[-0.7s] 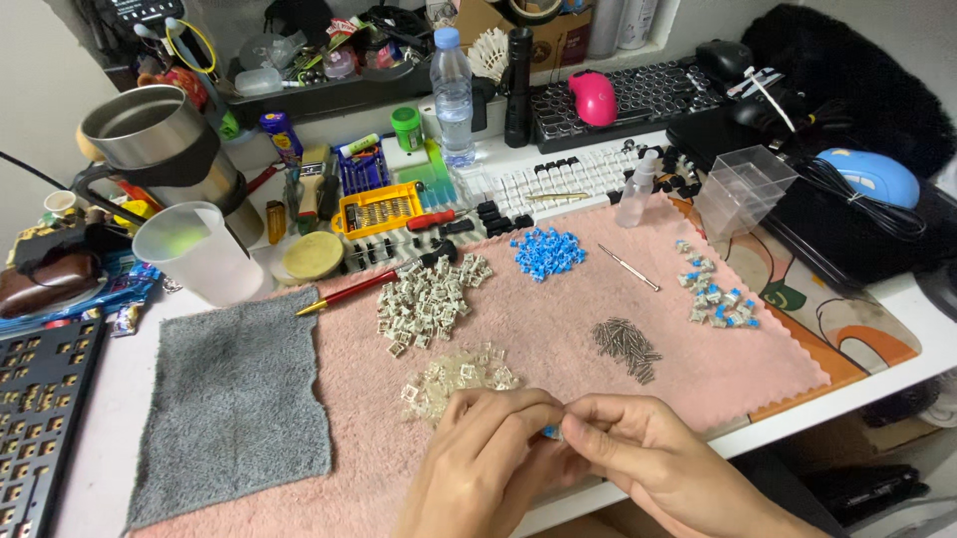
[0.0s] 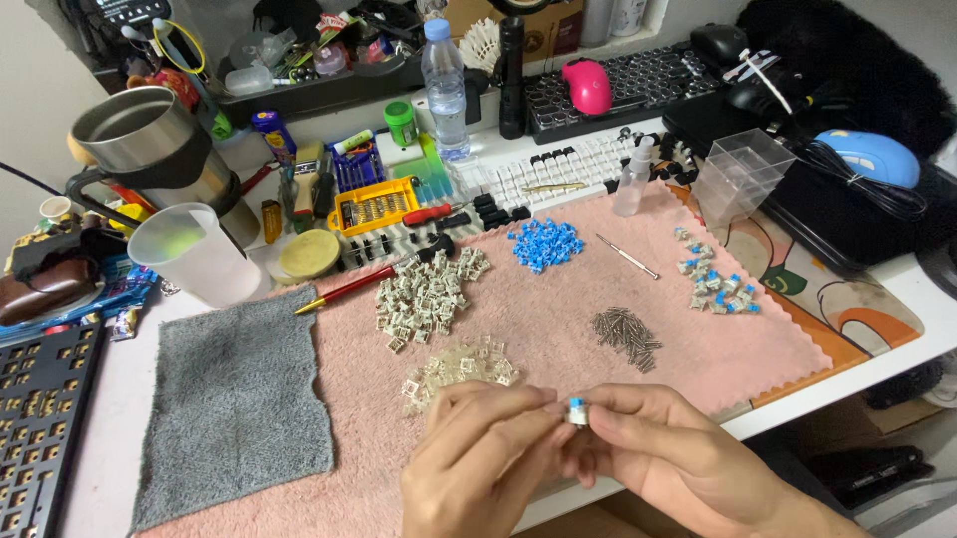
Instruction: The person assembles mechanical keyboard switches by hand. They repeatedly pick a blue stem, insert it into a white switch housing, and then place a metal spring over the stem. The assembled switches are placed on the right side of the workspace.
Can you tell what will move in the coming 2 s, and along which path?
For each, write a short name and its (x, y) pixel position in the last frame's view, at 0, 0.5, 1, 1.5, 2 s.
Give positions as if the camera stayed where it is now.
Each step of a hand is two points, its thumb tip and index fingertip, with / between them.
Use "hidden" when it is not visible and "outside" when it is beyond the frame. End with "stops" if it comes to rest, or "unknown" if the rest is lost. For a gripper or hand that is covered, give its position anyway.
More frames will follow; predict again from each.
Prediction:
white keyboard switch with blue stem: (577, 411) (585, 432) (590, 441) (583, 422) (579, 429)
left hand: (569, 431)/(562, 414) (572, 452)/(582, 430) (571, 464)/(581, 444) (551, 408)/(548, 397) (585, 438)/(580, 411)
right hand: (595, 419)/(559, 431) (598, 445)/(564, 456) (603, 464)/(567, 451) (587, 445)/(574, 409) (587, 444)/(582, 414)

